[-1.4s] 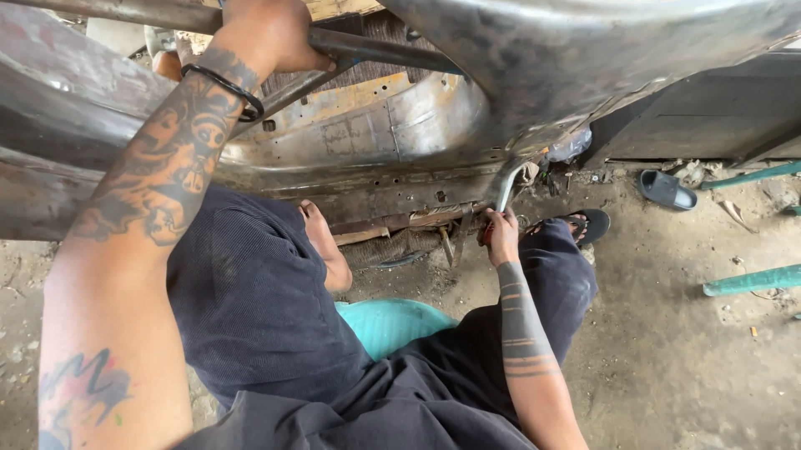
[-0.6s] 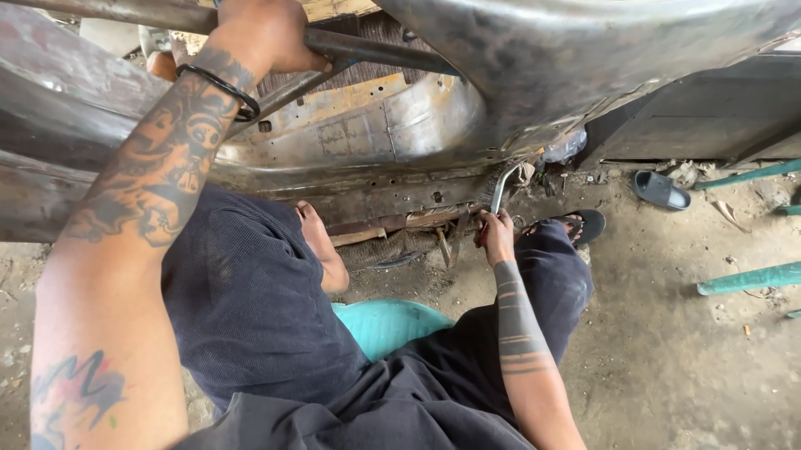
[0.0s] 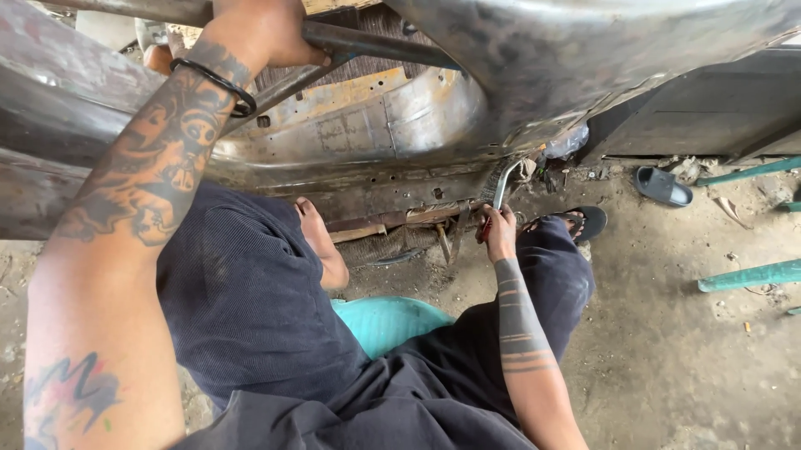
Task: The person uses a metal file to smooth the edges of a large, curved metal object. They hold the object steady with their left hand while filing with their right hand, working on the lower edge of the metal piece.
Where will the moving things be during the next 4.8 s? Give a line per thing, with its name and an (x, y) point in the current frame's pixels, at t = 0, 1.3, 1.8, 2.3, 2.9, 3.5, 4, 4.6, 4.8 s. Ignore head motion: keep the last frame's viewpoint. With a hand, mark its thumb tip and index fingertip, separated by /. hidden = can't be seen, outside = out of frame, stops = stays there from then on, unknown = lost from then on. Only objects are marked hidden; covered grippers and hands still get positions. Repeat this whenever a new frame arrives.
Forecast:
wire brush with red handle: (497, 198) (502, 196) (504, 195) (502, 196) (507, 191) (510, 188) (508, 193) (502, 196) (507, 191)

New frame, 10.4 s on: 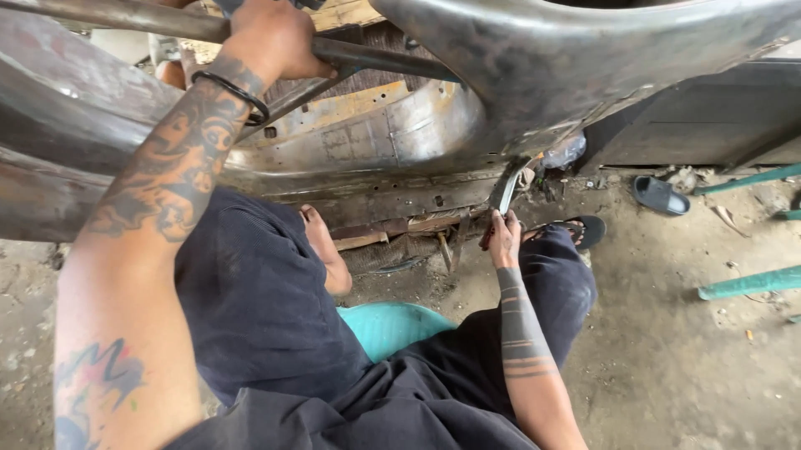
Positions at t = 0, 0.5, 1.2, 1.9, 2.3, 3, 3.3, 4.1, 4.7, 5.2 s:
wire brush with red handle: (504, 201) (507, 201) (527, 197) (533, 188) (532, 170) (537, 196) (537, 195) (536, 183) stops
right hand: (497, 209)/(496, 209) (502, 207)/(503, 211) (519, 205)/(523, 209) (520, 204)/(520, 207) (529, 187)/(520, 194) (532, 204)/(523, 209) (533, 202)/(524, 210) (536, 192)/(525, 201) (537, 196)/(524, 204) (540, 194)/(537, 194)

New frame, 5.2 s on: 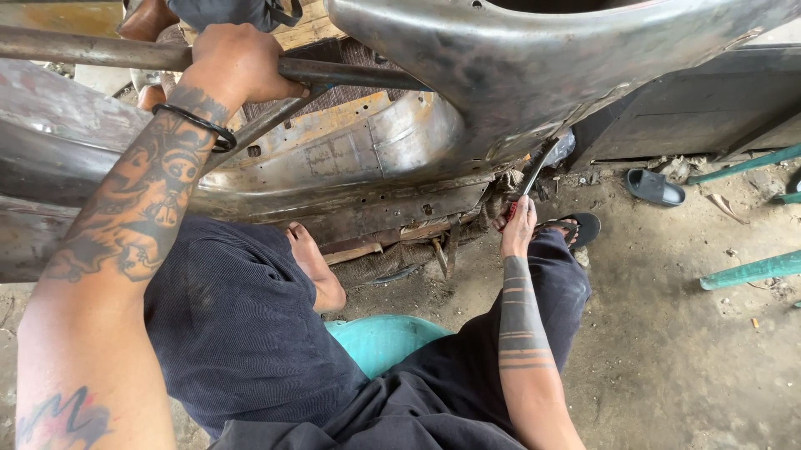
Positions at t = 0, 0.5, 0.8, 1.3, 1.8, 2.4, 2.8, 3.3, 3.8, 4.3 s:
right hand: (528, 197)/(526, 196) (529, 197)/(530, 197) (528, 198)/(519, 203) (524, 197)/(516, 204) (527, 198)/(515, 206) (528, 200)/(515, 204) (527, 203)/(511, 210) stops

